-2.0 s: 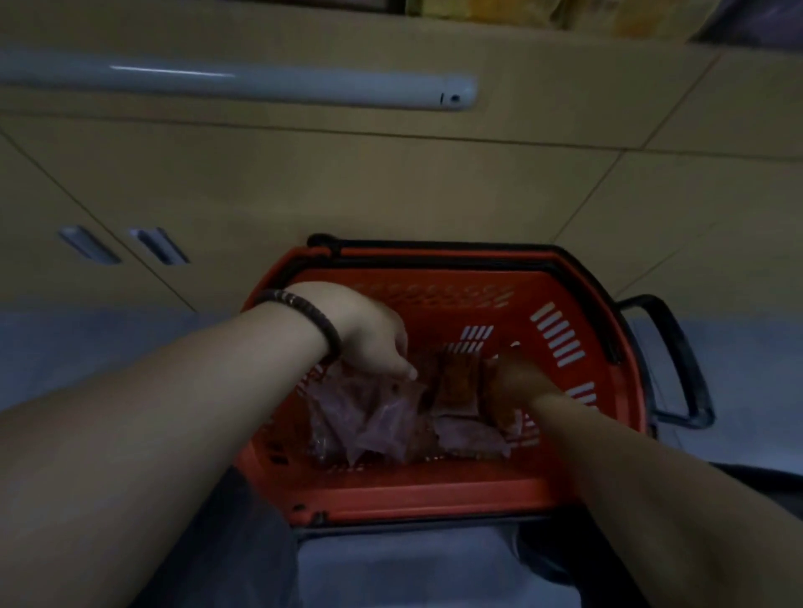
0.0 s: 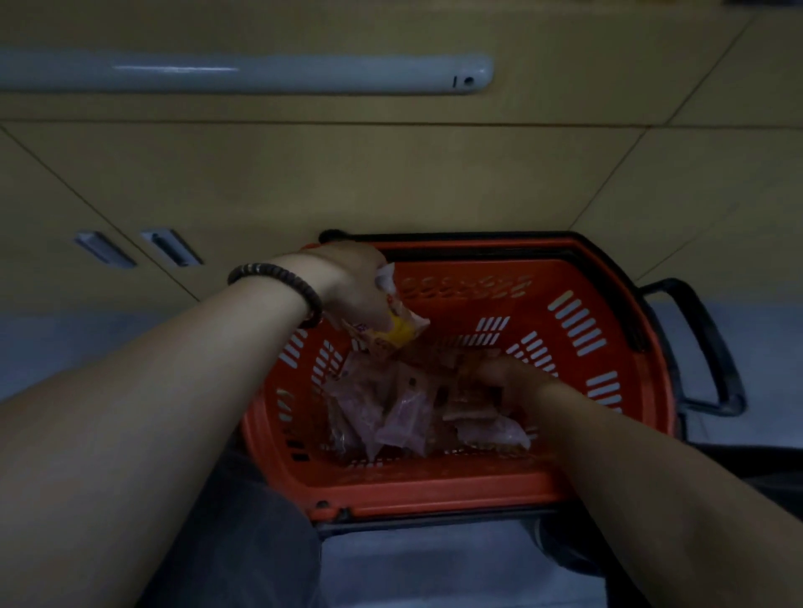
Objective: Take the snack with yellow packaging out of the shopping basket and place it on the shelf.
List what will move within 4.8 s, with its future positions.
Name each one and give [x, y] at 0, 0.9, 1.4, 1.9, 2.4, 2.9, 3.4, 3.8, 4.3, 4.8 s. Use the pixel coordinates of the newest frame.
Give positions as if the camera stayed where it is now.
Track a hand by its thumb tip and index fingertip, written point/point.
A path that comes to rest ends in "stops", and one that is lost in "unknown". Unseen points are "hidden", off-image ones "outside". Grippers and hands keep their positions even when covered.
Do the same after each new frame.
yellow toast roll snack packet: [391, 320] [338, 250] hidden outside outside outside stops
yellow toast roll snack packet: hidden [550, 260] hidden hidden outside outside outside stops
left hand: [402, 324]/[381, 307] [302, 249]/[300, 204] unknown
right hand: [457, 380]/[450, 379] [590, 310]/[575, 229] unknown

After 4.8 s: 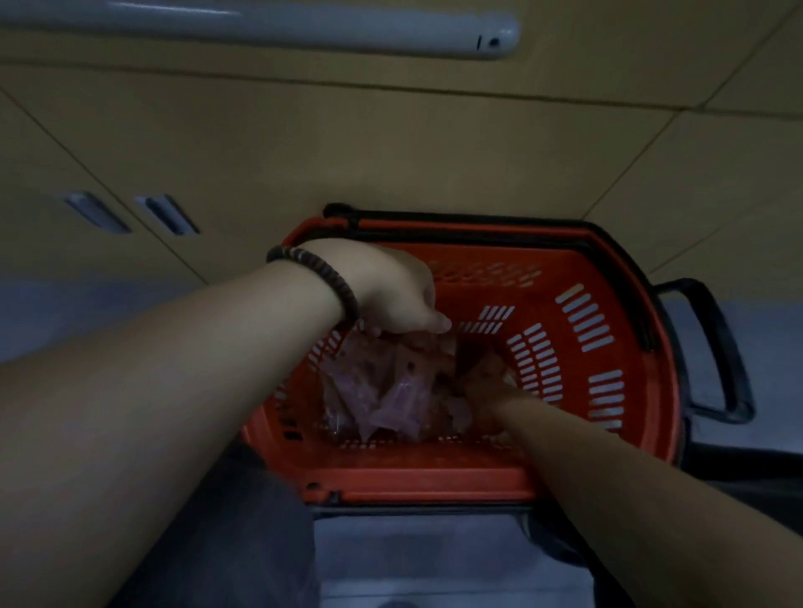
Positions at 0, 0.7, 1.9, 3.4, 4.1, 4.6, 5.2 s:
yellow toast roll snack packet: hidden [408, 327] [258, 322] hidden hidden hidden hidden
yellow toast roll snack packet: hidden hidden [426, 358] hidden hidden outside hidden
left hand: [455, 323]/[417, 326] [401, 357]/[398, 291] [243, 321]/[241, 290] unknown
right hand: [460, 423]/[466, 392] [422, 329]/[399, 311] [435, 385]/[424, 369] unknown

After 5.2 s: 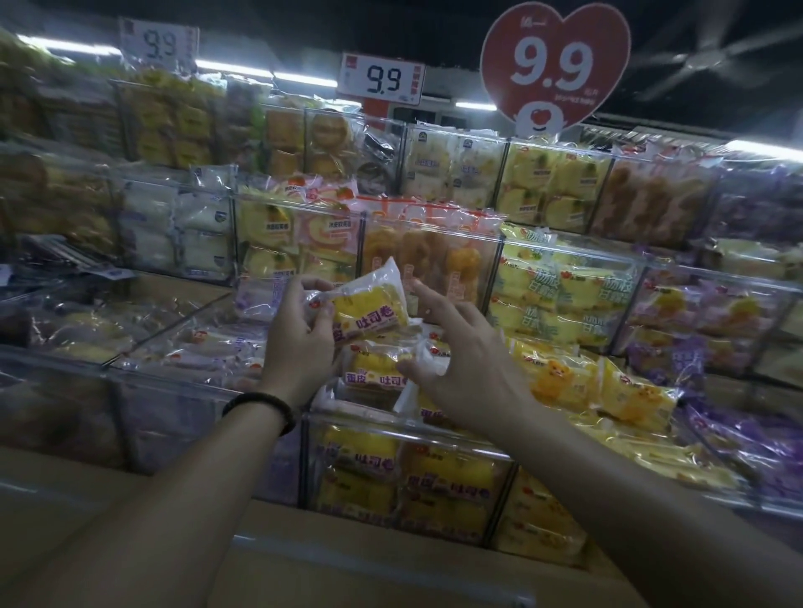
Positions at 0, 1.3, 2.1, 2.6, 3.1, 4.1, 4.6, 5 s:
yellow toast roll snack packet: [366, 306] [388, 376] [385, 394] stops
yellow toast roll snack packet: [429, 382] hidden [475, 405] stops
left hand: [330, 301]/[335, 292] [384, 373]/[395, 363] outside outside outside outside outside outside
right hand: [397, 359]/[419, 274] [394, 395]/[396, 344] outside outside outside outside outside outside

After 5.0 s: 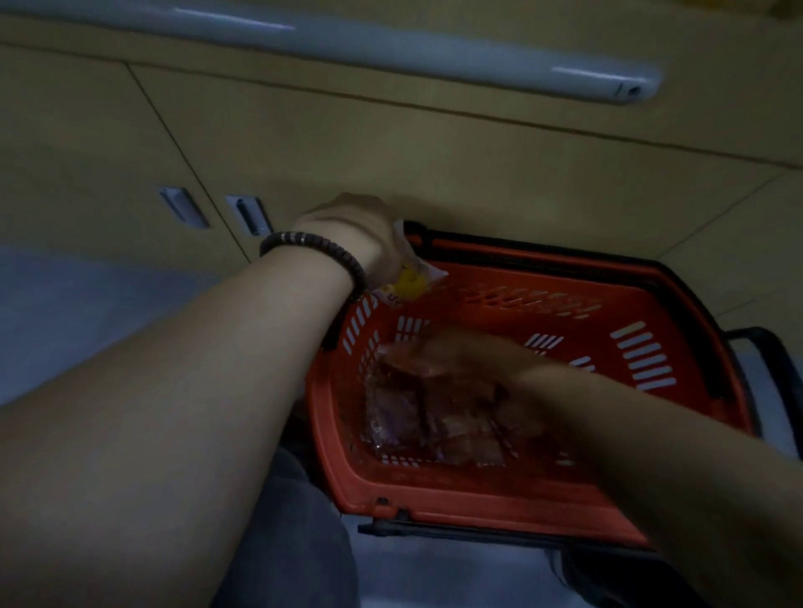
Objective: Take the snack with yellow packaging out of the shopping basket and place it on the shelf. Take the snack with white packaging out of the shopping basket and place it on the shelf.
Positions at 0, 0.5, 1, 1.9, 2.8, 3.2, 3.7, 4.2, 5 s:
yellow toast roll snack packet: [408, 277] [413, 281] [509, 242] [475, 242] hidden hidden outside hidden hidden
yellow toast roll snack packet: [408, 357] [605, 356] [724, 313] outside hidden hidden hidden hidden hidden
left hand: [421, 269]/[389, 252] [436, 281]/[416, 288] [556, 239]/[543, 229] [500, 262]/[480, 198] unknown
right hand: [390, 353]/[404, 363] [591, 296]/[553, 338] [654, 262]/[643, 256] [704, 271]/[732, 121] unknown

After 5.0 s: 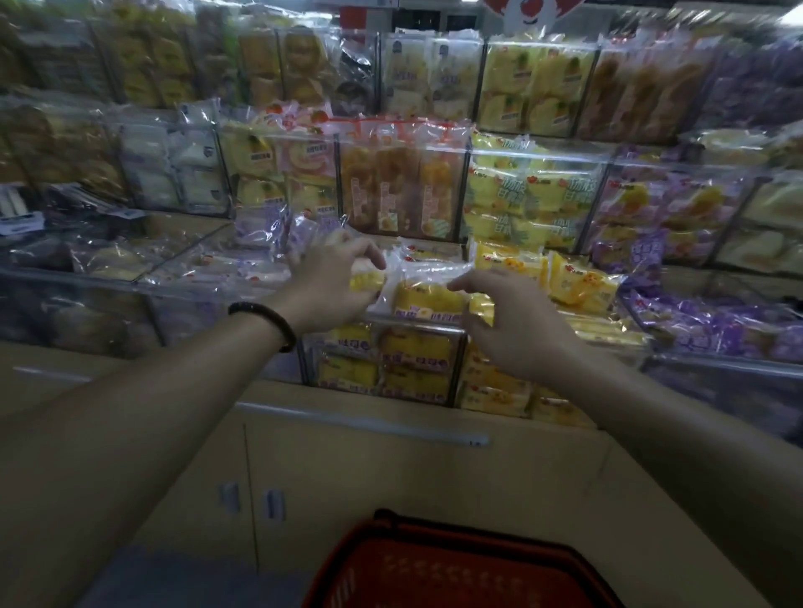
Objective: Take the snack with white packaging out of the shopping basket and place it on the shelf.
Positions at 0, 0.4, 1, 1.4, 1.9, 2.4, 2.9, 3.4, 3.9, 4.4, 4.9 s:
yellow toast roll snack packet: [369, 277] [344, 289] stops
white snack packet with purple label: hidden hidden hidden hidden hidden hidden outside [438, 544] [421, 545] [338, 492] [237, 404]
white snack packet with purple label: hidden hidden hidden hidden hidden hidden outside [437, 515] [444, 502] [458, 444] [375, 395]
left hand: [379, 295]/[384, 272] [431, 529]/[442, 525] outside outside outside outside [424, 576]/[392, 586] [435, 484]/[440, 537] [424, 515]/[410, 490] [306, 512]/[310, 448] [215, 427]/[243, 362]
right hand: [463, 315]/[449, 283] [494, 530]/[486, 535] outside outside outside outside outside [455, 543]/[445, 496] [464, 507]/[466, 496] [497, 455]/[485, 443] [384, 397]/[390, 372]

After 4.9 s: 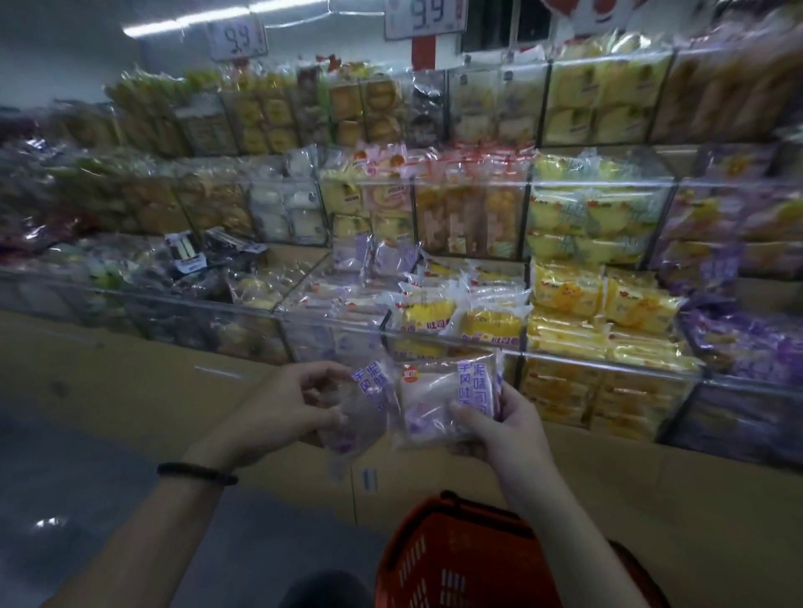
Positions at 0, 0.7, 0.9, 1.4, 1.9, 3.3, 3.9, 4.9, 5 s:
white snack packet with purple label: [356, 409] [335, 270] [330, 248] [347, 243] hidden hidden hidden hidden hidden
white snack packet with purple label: [447, 399] [404, 290] [391, 264] [388, 256] [388, 256] [388, 256] hidden hidden hidden
left hand: [344, 422]/[359, 382] [369, 261]/[364, 255] [359, 238]/[350, 237] [361, 227]/[356, 224] [378, 263]/[360, 239] [437, 500]/[439, 501] [472, 557]/[470, 565] [463, 540]/[460, 546] [464, 539]/[460, 546]
right hand: [452, 408]/[456, 390] [400, 280]/[412, 276] [387, 256]/[406, 252] [434, 284]/[444, 274] [434, 287]/[442, 283] [518, 569]/[517, 561] outside outside outside

